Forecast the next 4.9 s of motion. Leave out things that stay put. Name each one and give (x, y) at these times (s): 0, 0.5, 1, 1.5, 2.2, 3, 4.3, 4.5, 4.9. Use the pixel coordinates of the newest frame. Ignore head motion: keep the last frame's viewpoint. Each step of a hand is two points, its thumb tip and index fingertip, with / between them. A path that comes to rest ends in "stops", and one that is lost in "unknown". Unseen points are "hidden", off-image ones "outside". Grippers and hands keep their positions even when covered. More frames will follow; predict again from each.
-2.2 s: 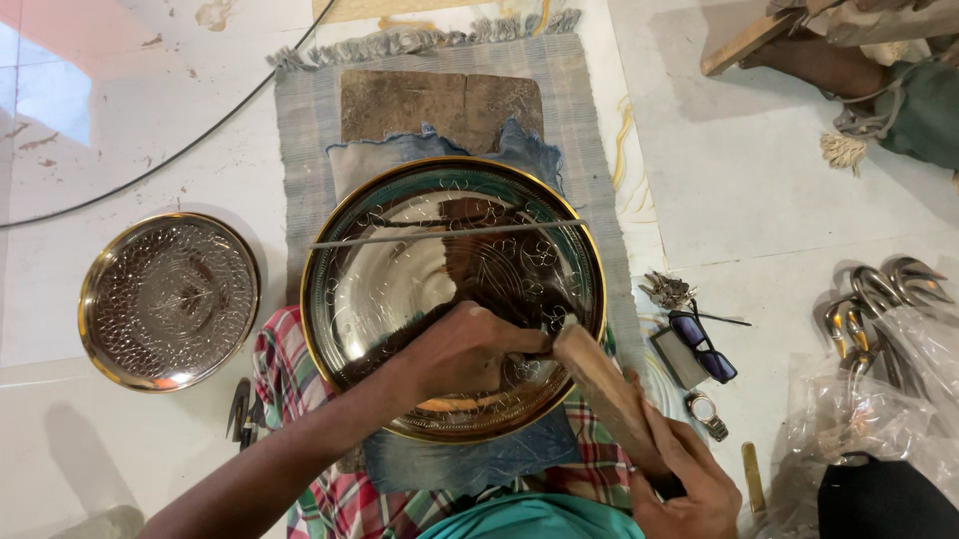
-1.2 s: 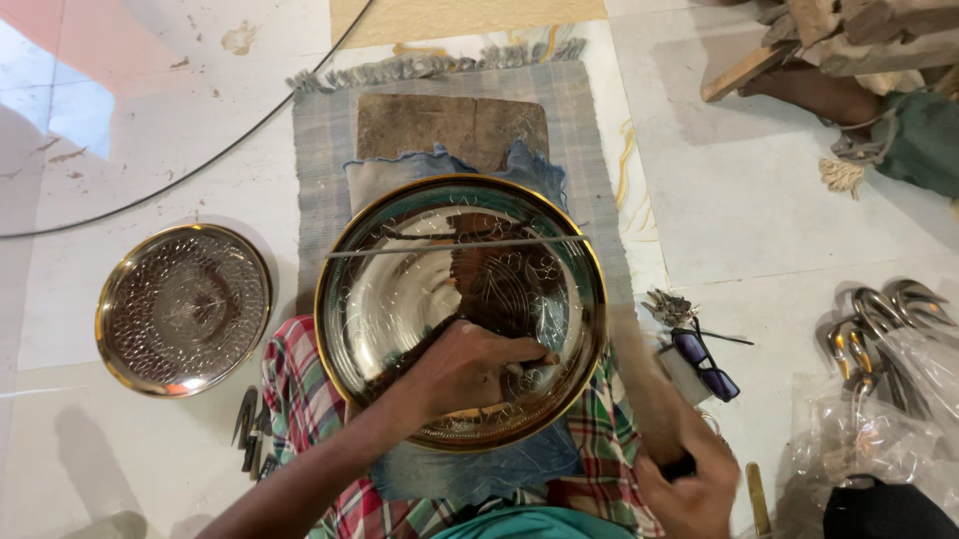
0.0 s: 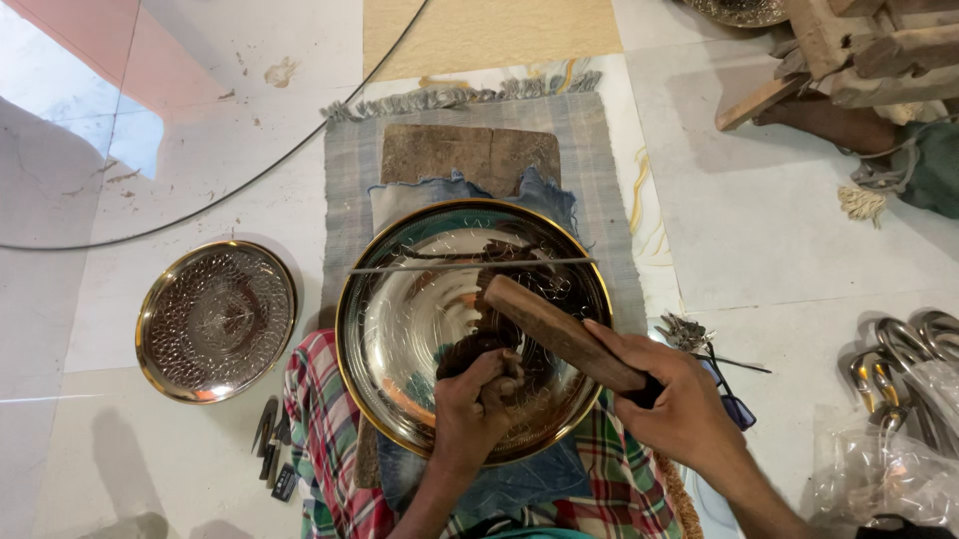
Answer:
wooden mallet stick: (569, 338) (607, 320) (671, 456) (617, 429) (562, 323) (564, 334) (669, 475) (634, 453) (638, 418)
small metal engraving punch: (509, 370) (525, 371) (527, 396) (522, 396) (507, 381) (510, 380) (528, 403) (527, 395) (519, 397)
left hand: (502, 375)/(519, 359) (501, 382)/(530, 355) (518, 398)/(570, 401) (546, 406)/(564, 390) (495, 399)/(506, 367) (498, 386)/(517, 364) (513, 402)/(568, 402) (517, 393)/(566, 391) (504, 391)/(552, 380)
right hand: (623, 401)/(591, 322) (643, 402)/(625, 336) (640, 480)/(660, 429) (645, 479)/(659, 423) (636, 396)/(574, 315) (632, 397)/(594, 322) (630, 487)/(644, 428) (631, 495)/(647, 435) (629, 475)/(656, 416)

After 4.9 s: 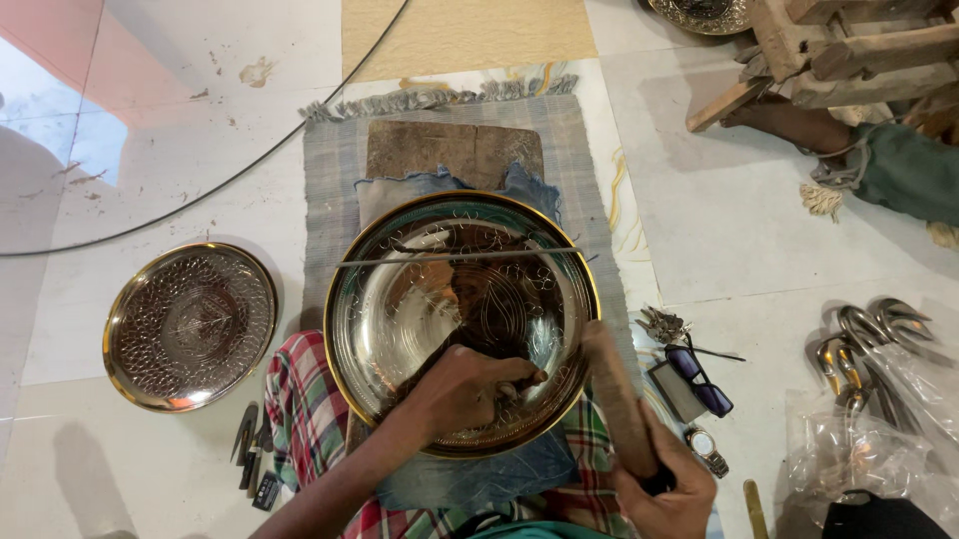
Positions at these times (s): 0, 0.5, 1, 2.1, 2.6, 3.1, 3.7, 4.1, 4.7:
wooden mallet stick: (622, 407) (562, 348) (538, 332) (559, 359) (656, 422) (602, 469) (585, 321) (548, 344) (526, 306)
left hand: (492, 386)/(539, 373) (484, 393)/(506, 359) (484, 393)/(499, 359) (482, 397)/(516, 360) (501, 400)/(536, 386) (497, 414)/(549, 420) (486, 410)/(508, 373) (482, 408)/(492, 379) (483, 405)/(497, 376)
right hand: (615, 464)/(639, 404) (635, 398)/(591, 324) (601, 381)/(564, 315) (618, 408)/(578, 335) (641, 464)/(663, 397) (618, 490)/(622, 429) (642, 404)/(603, 314) (624, 396)/(543, 311) (616, 375)/(531, 292)

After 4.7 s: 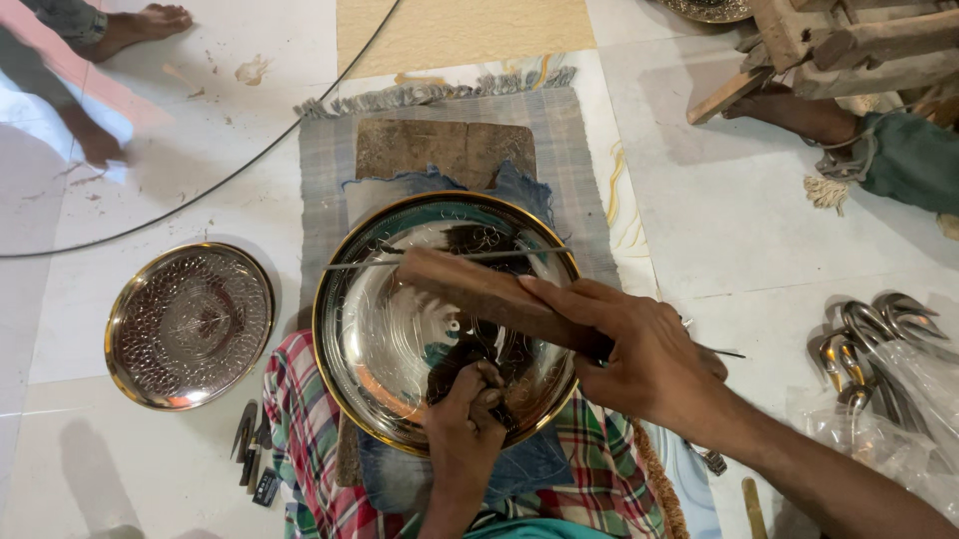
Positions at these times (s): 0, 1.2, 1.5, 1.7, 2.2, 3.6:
wooden mallet stick: (517, 305) (644, 415) (607, 454) (639, 427) (640, 315) (580, 379)
small metal engraving punch: (491, 391) hidden hidden (465, 359) (374, 360) (470, 406)
left hand: (479, 403)/(492, 374) (490, 406)/(536, 387) (522, 406)/(538, 413) (459, 349)/(476, 344) (389, 351)/(376, 332) (443, 432)/(476, 388)
right hand: (608, 375)/(522, 292) (634, 470)/(654, 400) (615, 474)/(629, 436) (605, 456)/(618, 435) (602, 343)/(614, 311) (599, 444)/(589, 374)

